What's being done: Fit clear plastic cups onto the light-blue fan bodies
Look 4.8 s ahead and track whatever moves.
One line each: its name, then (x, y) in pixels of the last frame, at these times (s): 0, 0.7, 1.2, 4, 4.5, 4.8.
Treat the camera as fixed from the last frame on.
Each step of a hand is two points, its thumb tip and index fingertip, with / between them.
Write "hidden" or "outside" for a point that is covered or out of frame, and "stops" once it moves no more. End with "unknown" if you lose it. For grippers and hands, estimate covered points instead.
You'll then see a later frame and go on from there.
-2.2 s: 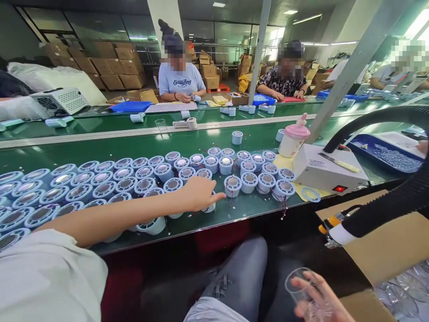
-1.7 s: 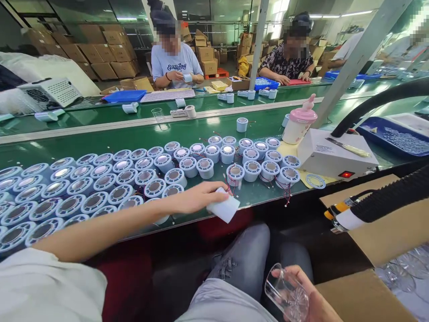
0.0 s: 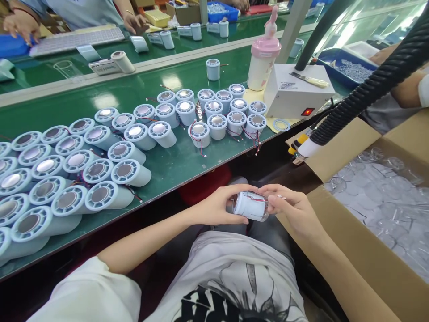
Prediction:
light-blue fan body: (251, 206) (254, 209) (256, 209) (188, 54) stops
light-blue fan body: (200, 134) (200, 134) (200, 134) (200, 134) (200, 134) (186, 148)
clear plastic cup: (255, 207) (262, 210) (264, 210) (189, 59) stops
left hand: (252, 227)/(259, 191) (252, 235)/(263, 190) (250, 237)/(265, 191) (207, 86)/(192, 99) (192, 135)/(199, 136) (177, 166)/(205, 144)
right hand: (267, 200)/(267, 213) (269, 220)/(265, 202) (272, 205)/(266, 199) unknown

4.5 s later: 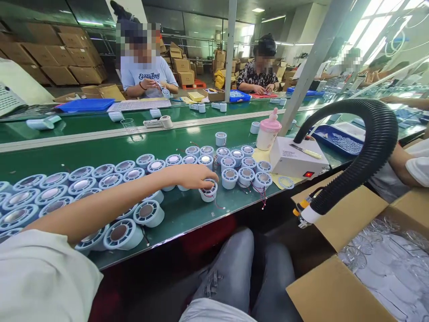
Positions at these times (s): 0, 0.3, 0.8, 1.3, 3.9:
light-blue fan body: (208, 190) (207, 195) (227, 259) (231, 270) (205, 196)
clear plastic cup: hidden hidden (254, 257) (253, 256) (273, 277)
left hand: (214, 185)/(218, 184) (196, 210)/(223, 192) (226, 281)/(240, 195) (231, 293)/(252, 209) (209, 192)/(204, 189)

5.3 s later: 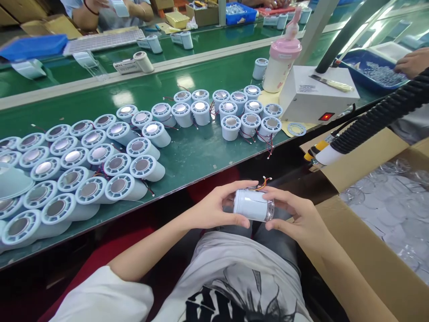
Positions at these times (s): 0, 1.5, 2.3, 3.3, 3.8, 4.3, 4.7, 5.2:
light-blue fan body: (251, 206) (257, 216) (260, 216) (221, 107) (203, 58) stops
light-blue fan body: (231, 127) (231, 127) (231, 127) (231, 127) (231, 127) (236, 162) (247, 201) (253, 197)
clear plastic cup: (259, 207) (264, 218) (265, 216) (223, 111) (203, 62) stops
clear plastic cup: hidden hidden hidden hidden hidden (310, 202) (281, 197) (275, 211)
left hand: (253, 233)/(259, 185) (251, 246)/(266, 200) (253, 241)/(266, 190) unknown
right hand: (263, 224)/(263, 199) (271, 193)/(261, 223) (271, 233)/(267, 199) unknown

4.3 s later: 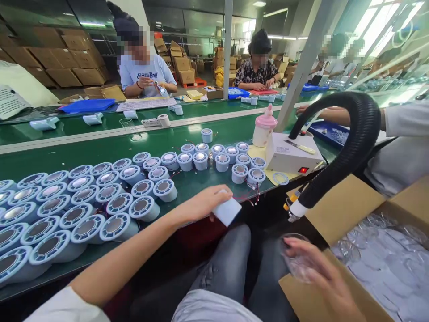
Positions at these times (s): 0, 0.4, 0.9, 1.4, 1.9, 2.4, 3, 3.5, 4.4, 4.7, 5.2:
light-blue fan body: (227, 209) (236, 252) (242, 248) (249, 260) (250, 263) (253, 267) (253, 270) (252, 275) (250, 278) stops
clear plastic cup: (299, 258) (270, 250) (266, 267) (257, 263) (259, 266) (262, 271) (262, 274) (261, 279) (259, 283) stops
left hand: (233, 195)/(230, 200) (245, 237)/(246, 245) (253, 273)/(253, 239) (248, 290)/(258, 243) (249, 292)/(259, 241) (246, 300)/(261, 246) (245, 302)/(262, 248) (242, 309)/(260, 248) (238, 317)/(258, 251) (237, 320)/(260, 255) (237, 320)/(259, 256)
right hand: (305, 266)/(289, 246) (269, 257)/(259, 235) (261, 264)/(261, 272) (270, 256)/(268, 268) (262, 287)/(261, 259) (267, 279)/(264, 256) (271, 256)/(265, 263) (273, 272)/(266, 263) (267, 300)/(264, 266) (272, 276)/(265, 269) (268, 254)/(258, 288)

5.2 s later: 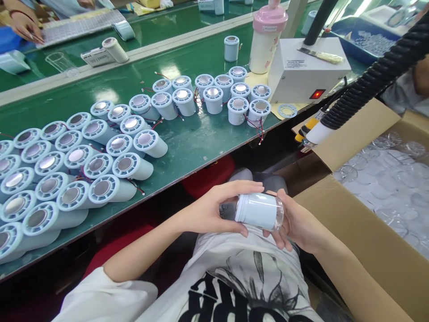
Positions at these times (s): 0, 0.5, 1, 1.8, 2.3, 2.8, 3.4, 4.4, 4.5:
light-blue fan body: (257, 211) (256, 206) (261, 210) outside (227, 39) stops
light-blue fan body: (237, 110) (237, 110) (237, 110) (237, 110) (237, 110) (221, 109) (246, 186) (255, 200) (255, 202)
clear plastic cup: (264, 213) (263, 208) (266, 210) (184, 2) (227, 43) stops
clear plastic cup: hidden hidden hidden hidden hidden (342, 183) (263, 195) (264, 203) (264, 204)
left hand: (248, 243)/(266, 190) (255, 231)/(260, 187) (253, 230)/(267, 184) outside (229, 92)/(232, 82) (228, 116)/(231, 108) (257, 197)/(255, 176) (253, 227)/(266, 181) (252, 230)/(265, 183)
right hand: (275, 187)/(263, 215) (276, 225)/(264, 192) (268, 223)/(261, 194) unknown

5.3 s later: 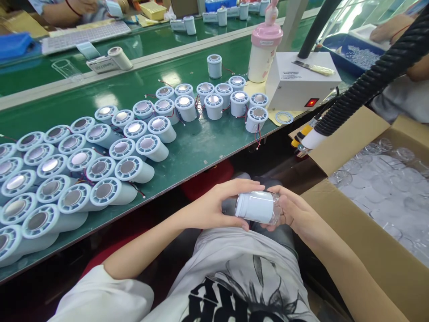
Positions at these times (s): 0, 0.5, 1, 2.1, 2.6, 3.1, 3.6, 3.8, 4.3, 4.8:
light-blue fan body: (255, 207) (256, 209) (255, 205) hidden (190, 47) stops
light-blue fan body: (257, 120) (257, 120) (257, 120) (257, 120) (249, 115) (237, 136) (243, 191) (246, 190) (251, 193) (256, 200)
clear plastic cup: (264, 208) (264, 211) (261, 206) hidden (191, 50) stops
clear plastic cup: hidden hidden hidden hidden hidden (298, 201) (263, 193) (260, 195) (258, 195) (264, 201)
left hand: (251, 235)/(266, 190) (248, 235)/(268, 198) (254, 220)/(258, 185) unknown
right hand: (274, 194)/(265, 196) (269, 187)/(256, 215) (265, 221)/(263, 201) unknown

